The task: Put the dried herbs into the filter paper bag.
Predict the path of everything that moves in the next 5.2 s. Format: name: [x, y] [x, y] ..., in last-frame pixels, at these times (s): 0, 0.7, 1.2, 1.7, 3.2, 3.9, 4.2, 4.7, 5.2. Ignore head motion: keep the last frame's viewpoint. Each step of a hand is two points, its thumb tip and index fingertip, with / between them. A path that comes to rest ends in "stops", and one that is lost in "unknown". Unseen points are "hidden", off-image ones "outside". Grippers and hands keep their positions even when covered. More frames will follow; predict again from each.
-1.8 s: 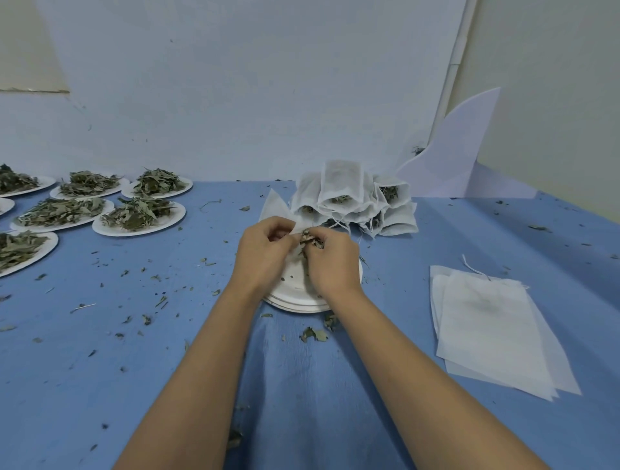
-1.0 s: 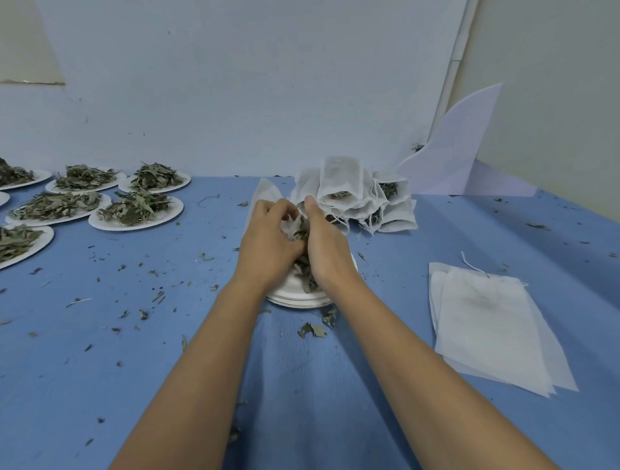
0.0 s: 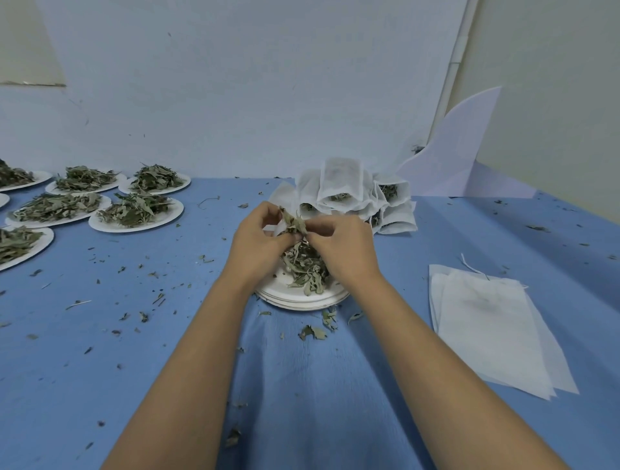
white filter paper bag: [285, 200] [292, 198] [295, 197] [288, 201] [292, 205] [282, 199] [272, 212] [256, 204] [254, 204]
bunch of dried green herbs: [303, 258] [303, 257] [301, 253] [303, 259] [295, 265] [302, 271] [292, 262] [286, 263] [284, 261]
left hand: [301, 236]/[290, 225] [276, 226]/[277, 213] [284, 198]/[290, 218] [306, 231]/[290, 225] [283, 217]/[279, 210] [274, 205]/[263, 212] [260, 207]/[251, 213] [241, 202]/[234, 210] [239, 205]/[232, 211]
right hand: [307, 231]/[300, 220] [301, 233]/[301, 233] [312, 231]/[306, 227] [314, 225]/[309, 219] [299, 224]/[294, 220] [297, 215]/[302, 205] [265, 268]/[301, 223] [268, 235]/[285, 206] [258, 241]/[271, 233]

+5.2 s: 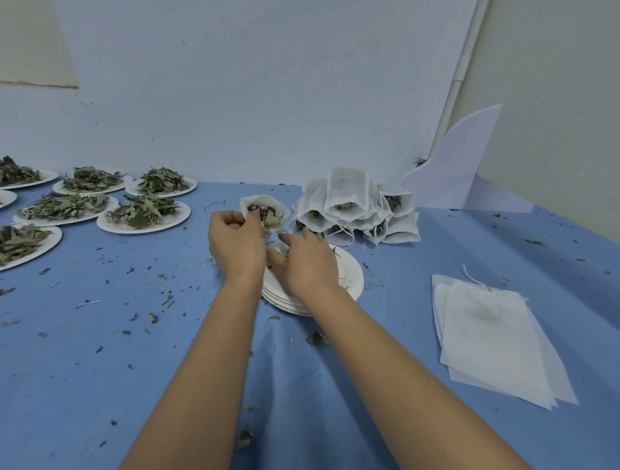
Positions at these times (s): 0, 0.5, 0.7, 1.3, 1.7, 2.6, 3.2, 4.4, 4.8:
white filter paper bag: [264, 210] [266, 213] [266, 213] [268, 214] [267, 216] [269, 218] [273, 216] [300, 220] [289, 208]
bunch of dried green herbs: [293, 267] [291, 264] [297, 255] hidden hidden [282, 264] hidden [304, 274] [304, 254]
left hand: [250, 211]/[244, 217] [252, 212]/[245, 218] [252, 213]/[245, 217] [255, 215]/[248, 220] [254, 219]/[248, 222] [256, 221]/[249, 224] [261, 219]/[255, 225] [295, 231]/[291, 229] [279, 216]/[274, 222]
right hand: [267, 246]/[278, 239] [288, 244]/[292, 219] [280, 253]/[295, 221] [286, 256]/[276, 255] [275, 257]/[280, 279] [293, 266]/[284, 252] [288, 269]/[291, 256] [309, 264]/[303, 275] [306, 249]/[303, 248]

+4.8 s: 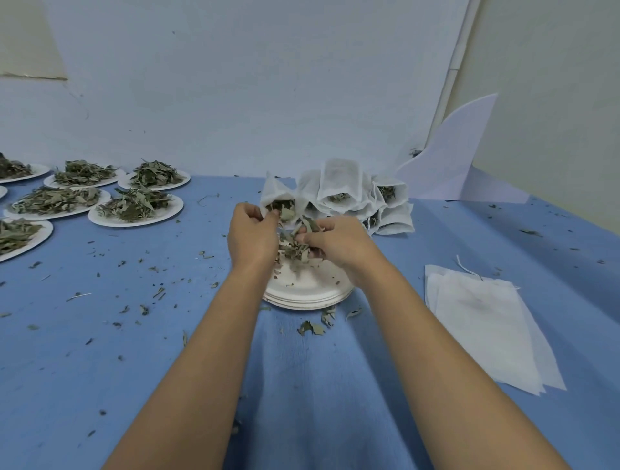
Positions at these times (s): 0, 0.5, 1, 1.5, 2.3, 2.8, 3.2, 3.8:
white filter paper bag: [280, 199] [289, 196] [289, 203] [290, 214] [298, 200] [296, 203] [301, 205] [278, 215]
bunch of dried green herbs: [294, 245] [320, 230] [316, 230] [302, 229] [308, 220] [297, 213] [308, 218] hidden
left hand: [270, 207]/[265, 213] [309, 228]/[313, 218] [320, 235]/[306, 221] [292, 226]/[288, 218] [300, 206]/[296, 192] [306, 215]/[292, 199] [307, 217]/[296, 207] [264, 220]/[268, 209]
right hand: [298, 240]/[294, 239] [319, 225]/[317, 224] [316, 232]/[313, 235] [311, 236]/[296, 219] [304, 208]/[311, 203] [331, 202]/[312, 206] [318, 202]/[315, 210] [289, 234]/[291, 238]

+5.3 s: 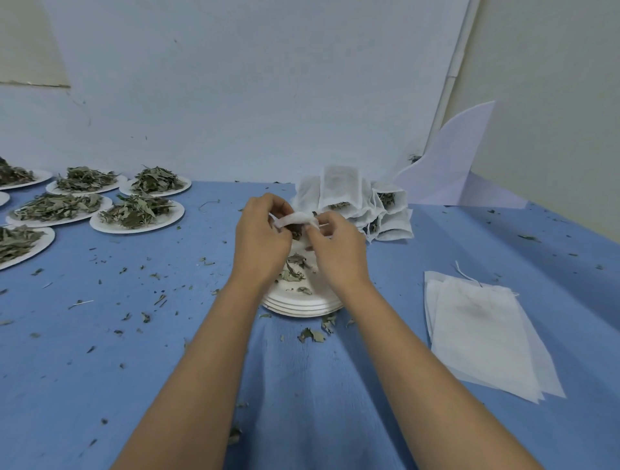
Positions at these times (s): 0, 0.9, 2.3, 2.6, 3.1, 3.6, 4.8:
white filter paper bag: [296, 222] [294, 218] [298, 220] [284, 223] [275, 213] [280, 215] [299, 217]
bunch of dried green herbs: [295, 232] [291, 226] [301, 226] [286, 225] [273, 212] [277, 215] hidden
left hand: [279, 229]/[291, 213] [278, 214]/[277, 211] [281, 226]/[285, 221] [261, 213]/[266, 207] [248, 205]/[252, 202] [253, 208]/[258, 204] [293, 216]/[300, 219]
right hand: [308, 222]/[307, 222] [314, 214]/[300, 216] [312, 221]/[306, 210] [296, 224]/[291, 214] [290, 278]/[278, 266] [299, 258]/[285, 257] [309, 197]/[294, 221]

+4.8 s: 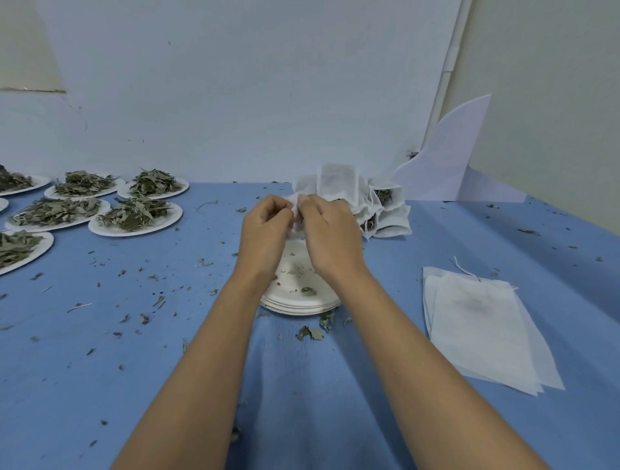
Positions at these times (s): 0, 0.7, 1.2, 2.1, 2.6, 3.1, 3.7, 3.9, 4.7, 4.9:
white filter paper bag: [294, 215] [267, 218] [277, 220] [285, 221] [299, 221] [294, 217] [288, 219] [284, 219] [296, 214] [301, 189]
bunch of dried green herbs: hidden [266, 220] [276, 223] [283, 226] hidden hidden [288, 215] [282, 219] [294, 213] hidden
left hand: [289, 214]/[296, 217] [245, 211]/[249, 207] [257, 215]/[262, 210] [265, 219]/[273, 211] [290, 219]/[297, 213] [299, 217]/[294, 213] [277, 210]/[277, 203] [258, 218]/[280, 201] [263, 200]/[273, 191] [271, 190]/[286, 176]
right hand: [304, 195]/[289, 219] [269, 274]/[262, 270] [300, 264]/[295, 261] [300, 254]/[301, 257] [304, 225]/[298, 235] [303, 226]/[301, 225] [292, 223]/[291, 222] [291, 224]/[290, 212] [311, 217]/[297, 220] [321, 206]/[313, 173]

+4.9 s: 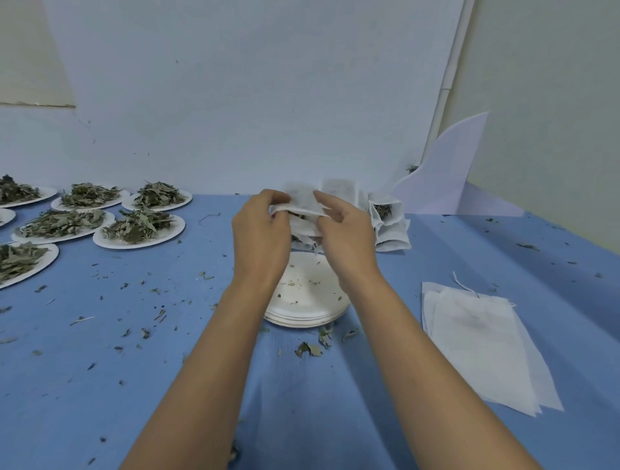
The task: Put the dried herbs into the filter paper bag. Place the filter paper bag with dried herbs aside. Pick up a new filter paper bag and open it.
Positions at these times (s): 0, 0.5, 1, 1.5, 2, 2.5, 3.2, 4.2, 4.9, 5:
white filter paper bag: [301, 205] [369, 166] [368, 184] [367, 191] stops
white filter paper bag: [481, 346] [481, 346] [481, 346] [481, 346] [448, 324] [331, 235] [295, 236] [289, 247] [288, 239] [286, 238]
left hand: [272, 207]/[287, 194] [353, 171]/[361, 160] [354, 190]/[356, 172] [441, 293]/[426, 275] [423, 285]/[424, 286] [309, 219]/[325, 212] [287, 236]/[281, 232] [277, 238]/[278, 243] [279, 229]/[280, 228] [270, 231]/[272, 219]
right hand: [321, 222]/[314, 190] [392, 179]/[383, 155] [378, 194]/[388, 172] [470, 251]/[445, 250] [460, 249]/[440, 245] [346, 192]/[340, 199] [307, 234]/[306, 235] [307, 245]/[308, 246] [303, 243]/[303, 243] [309, 238]/[310, 231]

